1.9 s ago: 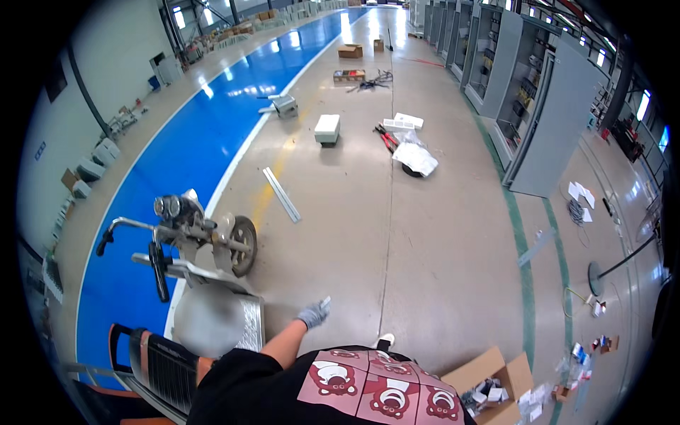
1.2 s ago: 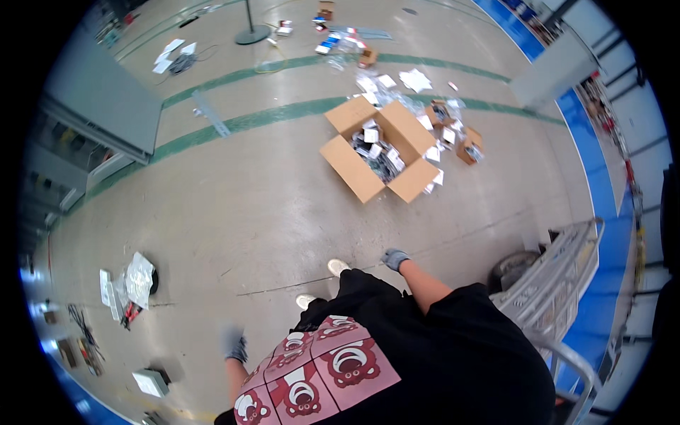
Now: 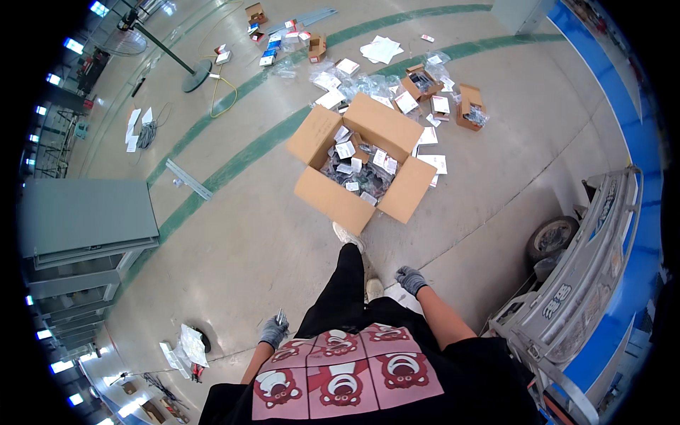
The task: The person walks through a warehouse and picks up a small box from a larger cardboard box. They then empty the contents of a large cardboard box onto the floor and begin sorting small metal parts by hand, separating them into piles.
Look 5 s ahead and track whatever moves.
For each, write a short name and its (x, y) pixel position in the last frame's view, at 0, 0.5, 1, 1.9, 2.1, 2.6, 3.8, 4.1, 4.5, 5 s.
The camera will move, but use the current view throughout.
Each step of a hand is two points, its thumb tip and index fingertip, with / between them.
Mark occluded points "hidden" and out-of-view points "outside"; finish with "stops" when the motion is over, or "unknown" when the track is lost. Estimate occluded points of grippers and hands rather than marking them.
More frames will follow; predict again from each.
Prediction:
small white box with green stripe: (345, 149) (345, 149) (334, 147) (327, 161) (331, 159) (343, 140) (185, 341) (187, 375) (167, 403) (181, 417)
bunch of short metal rails: (279, 319) (284, 294) (298, 330) (303, 324) (306, 320) (295, 276) (229, 372) (214, 394) (200, 419) outside
left hand: (284, 323)/(281, 318) (290, 297)/(287, 297) (307, 330)/(303, 330) (311, 322)/(308, 322) (314, 318)/(310, 318) (302, 275)/(298, 274) (218, 355)/(206, 357) (209, 387)/(210, 386) (189, 415)/(194, 411) (199, 423)/(201, 424)
right hand: (391, 275)/(395, 271) (363, 187)/(366, 184) (328, 161)/(343, 148) (315, 174)/(322, 171) (332, 169)/(332, 171) (364, 137)/(359, 138) (193, 338)/(198, 340) (172, 384)/(172, 383) (147, 387)/(153, 382) (169, 401)/(168, 404)

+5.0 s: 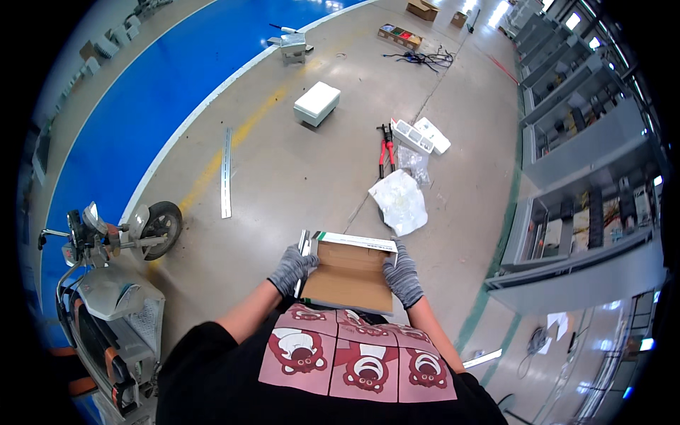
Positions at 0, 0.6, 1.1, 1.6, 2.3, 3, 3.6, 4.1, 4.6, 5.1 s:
small white box with green stripe: (351, 266) (343, 133) (353, 91) (384, 40) (411, 36) (449, 40) (481, 50) (485, 36) (482, 32) (475, 23)
bunch of short metal rails: (303, 253) (311, 131) (342, 60) (361, 23) (399, 24) (445, 24) (476, 37) (481, 23) (480, 21) (472, 14)
left hand: (318, 259)/(316, 253) (323, 124)/(321, 129) (339, 73)/(341, 79) (369, 24)/(366, 27) (402, 25)/(402, 27) (449, 24)/(443, 27) (479, 37)/(474, 41) (483, 22)/(483, 26) (483, 22)/(481, 23) (475, 14)/(472, 16)
right hand: (388, 258)/(393, 237) (366, 137)/(362, 118) (367, 64)/(368, 56) (392, 28)/(394, 23) (421, 23)/(422, 14) (456, 25)/(460, 27) (484, 34)/(484, 37) (488, 25)/(485, 28) (486, 24)/(483, 25) (478, 14)/(477, 17)

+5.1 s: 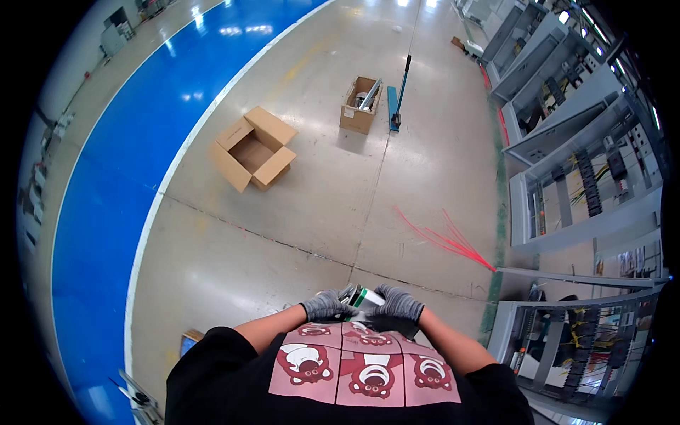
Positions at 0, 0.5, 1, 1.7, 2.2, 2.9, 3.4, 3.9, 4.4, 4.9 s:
small white box with green stripe: (368, 300) (349, 194) (349, 147) (348, 103) (373, 112) (379, 163) (364, 155) stops
bunch of short metal rails: (346, 293) (322, 177) (326, 124) (329, 85) (332, 84) (333, 86) (333, 95) (346, 75) (340, 76) (335, 78)
cardboard box with torn edges: (361, 105) (361, 105) (361, 105) (361, 105) (361, 105) (361, 105) (361, 105) (362, 98) (350, 84) (356, 91)
long slotted metal rail: (371, 95) (371, 95) (371, 95) (371, 95) (371, 95) (371, 95) (371, 95) (368, 90) (371, 75) (370, 85)
left hand: (356, 314)/(348, 307) (337, 170)/(334, 167) (332, 118)/(330, 122) (339, 76)/(337, 86) (346, 77)/(346, 83) (340, 87)/(338, 86) (336, 94)/(340, 94) (347, 76)/(349, 75) (337, 88)/(337, 90) (342, 79)/(341, 79)
right hand: (369, 313)/(374, 295) (364, 181)/(359, 176) (355, 127)/(365, 129) (356, 82)/(362, 78) (376, 96)/(377, 93) (373, 147)/(375, 148) (329, 104)/(340, 103) (342, 101)/(347, 102) (354, 79)/(359, 81) (370, 106)/(369, 110)

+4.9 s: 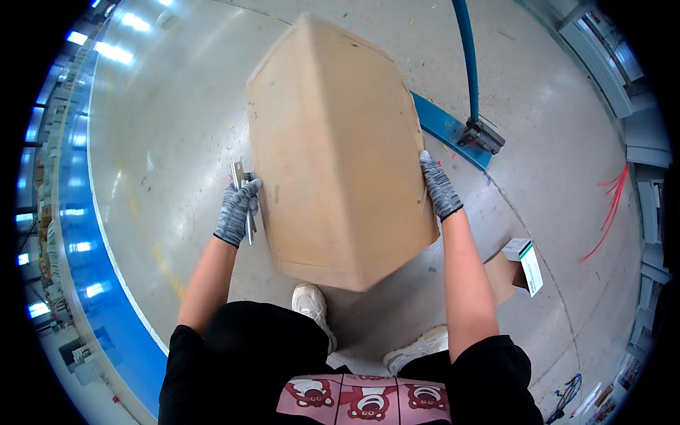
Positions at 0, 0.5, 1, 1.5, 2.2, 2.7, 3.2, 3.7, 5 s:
bunch of short metal rails: (242, 197) (171, 165) (109, 239) (242, 169) hidden hidden hidden hidden hidden
cardboard box with torn edges: (338, 157) (302, 142) (249, 146) (175, 171) stops
long slotted metal rail: (364, 113) (397, 151) stops
small metal rail offcut: hidden (447, 85) (447, 85) (447, 85) (447, 85) (413, 73) (450, 92) hidden (464, 120)
small metal rail offcut: hidden hidden hidden (471, 63) (471, 63) (471, 63) (471, 63) (481, 78) hidden
left hand: (259, 179)/(256, 180) (193, 161)/(195, 150) (91, 222)/(93, 201) (221, 153)/(193, 137) (304, 131)/(315, 104) (401, 69)/(394, 59) (444, 97)/(447, 83) (459, 88)/(466, 76) (460, 124)/(461, 110)
right hand: (422, 152)/(411, 157) (393, 139)/(372, 143) (200, 200)/(203, 170) (355, 197)/(351, 193) (490, 198)/(504, 192) (478, 187)/(492, 177) (492, 197)/(506, 188) (492, 195)/(506, 186) (499, 189)/(515, 178)

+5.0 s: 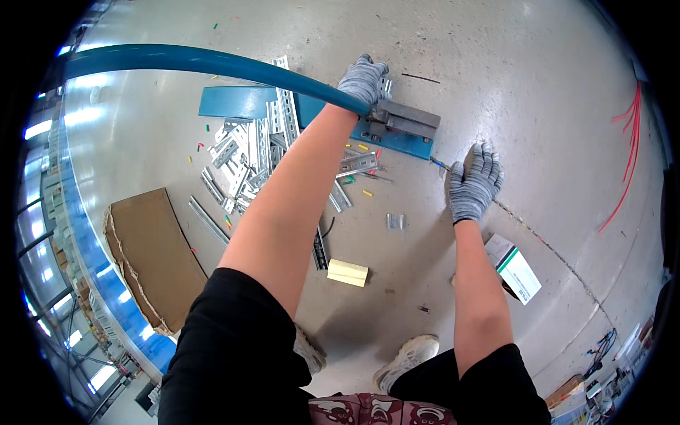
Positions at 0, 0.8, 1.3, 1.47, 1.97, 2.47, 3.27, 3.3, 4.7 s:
cardboard box with torn edges: (152, 255) (152, 255) (152, 266) (165, 273) (163, 284) stops
short slotted metal rail: (339, 197) (339, 197) (339, 197) (328, 194) (375, 253) (392, 279) (414, 314) stops
short slotted metal rail: (279, 250) (279, 250) (279, 250) (279, 250) (279, 250) (279, 250) (282, 252) (283, 252) (307, 275)
medium slotted metal rail: (266, 278) (266, 278) (266, 278) (266, 278) (266, 278) (266, 278) (266, 278) (266, 278) (267, 265)
left hand: (385, 93)/(380, 72) (99, 294)/(93, 292) (144, 282)/(131, 274) (159, 296)/(145, 286) (293, 278)/(308, 269) (331, 276)/(342, 265) (281, 252)/(273, 233) (283, 250)/(275, 232) (262, 259)/(261, 252)
right hand: (459, 166)/(480, 145) (454, 157)/(474, 138) (397, 181)/(402, 173) (354, 189)/(363, 182) (402, 247)/(405, 241) (520, 272)/(522, 268) (363, 248)/(363, 240) (344, 248)/(344, 240) (324, 262)/(316, 257)

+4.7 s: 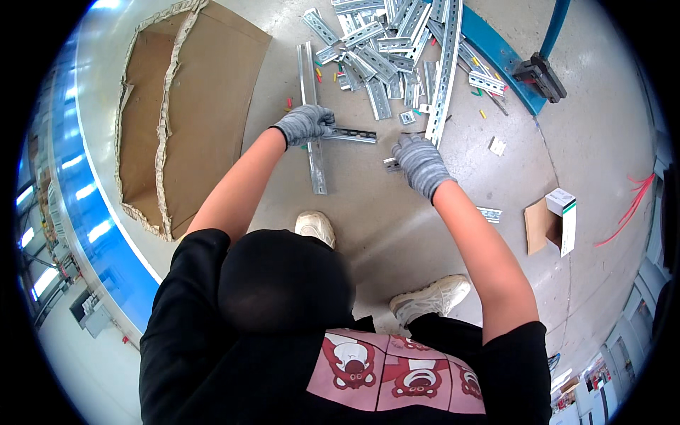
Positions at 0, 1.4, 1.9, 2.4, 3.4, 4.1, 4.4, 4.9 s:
short slotted metal rail: (395, 163) (483, 231) stops
medium slotted metal rail: (346, 135) (349, 136) (368, 137) (373, 140) (341, 132) (338, 134) (323, 127) (325, 121)
short grey metal rail: hidden (466, 166) (470, 172) (470, 180) (370, 159) stops
short slotted metal rail: (378, 100) (378, 100) (378, 100) (378, 100) (378, 100) (378, 100) (381, 111) (474, 221)
left hand: (329, 131)/(329, 124) (324, 138)/(330, 131) (337, 138)/(344, 129) (345, 140)/(353, 130) (320, 144)/(323, 136) (316, 148)/(319, 145) (299, 142)/(298, 146) (321, 138)/(318, 122)
right hand: (408, 160)/(400, 151) (486, 216)/(482, 213) (476, 165)/(479, 159) (485, 188)/(475, 172) (392, 153)/(393, 146) (393, 120)/(400, 108) (388, 112)/(396, 107) (475, 207)/(478, 204)

